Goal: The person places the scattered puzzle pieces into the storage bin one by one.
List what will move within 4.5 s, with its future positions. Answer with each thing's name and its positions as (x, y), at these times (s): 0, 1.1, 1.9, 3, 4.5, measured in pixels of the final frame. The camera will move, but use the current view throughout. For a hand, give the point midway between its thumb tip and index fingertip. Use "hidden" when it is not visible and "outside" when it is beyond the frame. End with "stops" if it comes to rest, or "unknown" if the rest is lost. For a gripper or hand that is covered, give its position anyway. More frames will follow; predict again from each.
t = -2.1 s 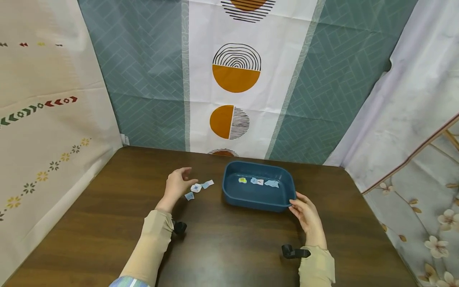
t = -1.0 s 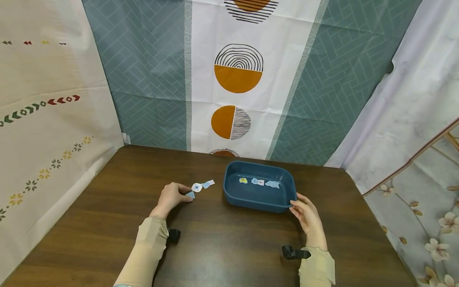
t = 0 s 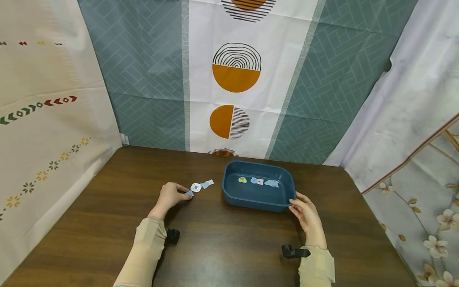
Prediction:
small square blue puzzle piece: (189, 194) (189, 192) (189, 191) (205, 181) (272, 187)
left hand: (188, 195) (189, 193) (188, 192) (204, 180) (269, 185)

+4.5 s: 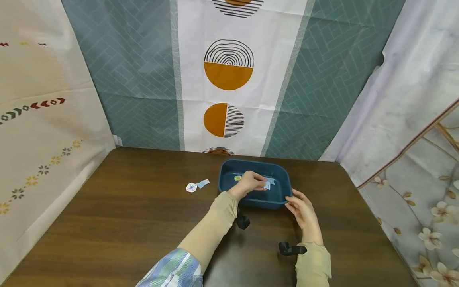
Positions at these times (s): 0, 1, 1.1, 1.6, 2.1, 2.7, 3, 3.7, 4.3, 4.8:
small square blue puzzle piece: (268, 185) (270, 196) stops
left hand: (265, 183) (269, 193) (269, 193) (268, 192) (259, 187) (237, 176) (217, 171) (189, 180) (190, 187) (191, 188)

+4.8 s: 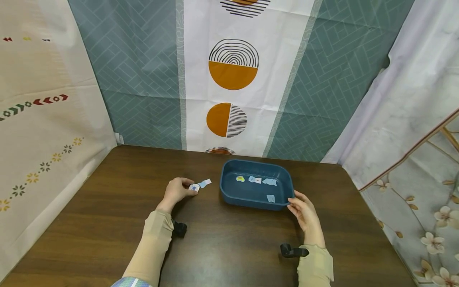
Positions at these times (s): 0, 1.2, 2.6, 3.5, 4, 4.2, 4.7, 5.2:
white puzzle piece with blue star: (194, 187) (191, 185) (193, 183) (215, 170) (233, 170) (239, 171) (254, 181) (261, 191)
left hand: (193, 188) (191, 185) (192, 182) (213, 169) (231, 168) (236, 169) (250, 176) (258, 187)

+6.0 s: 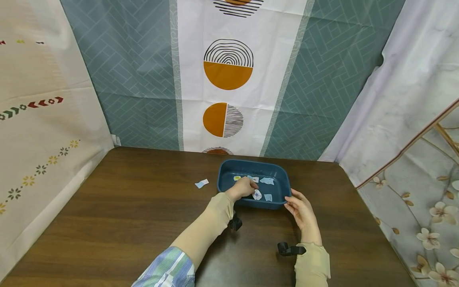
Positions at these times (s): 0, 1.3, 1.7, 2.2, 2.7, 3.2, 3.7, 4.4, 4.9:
left hand: (254, 191) (236, 172) (213, 166) (199, 175) (197, 182) (199, 184) (199, 185) (197, 182) (195, 181)

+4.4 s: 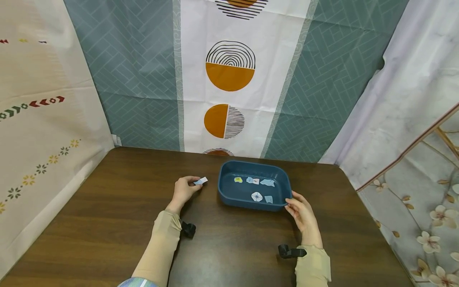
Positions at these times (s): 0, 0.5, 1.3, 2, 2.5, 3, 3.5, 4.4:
oblong blue and pink puzzle piece: (201, 181) (198, 181) (201, 177) (218, 170) (237, 178) (244, 182) (244, 191) (243, 194)
left hand: (198, 183) (195, 182) (197, 178) (214, 170) (234, 177) (241, 182) (242, 190) (240, 192)

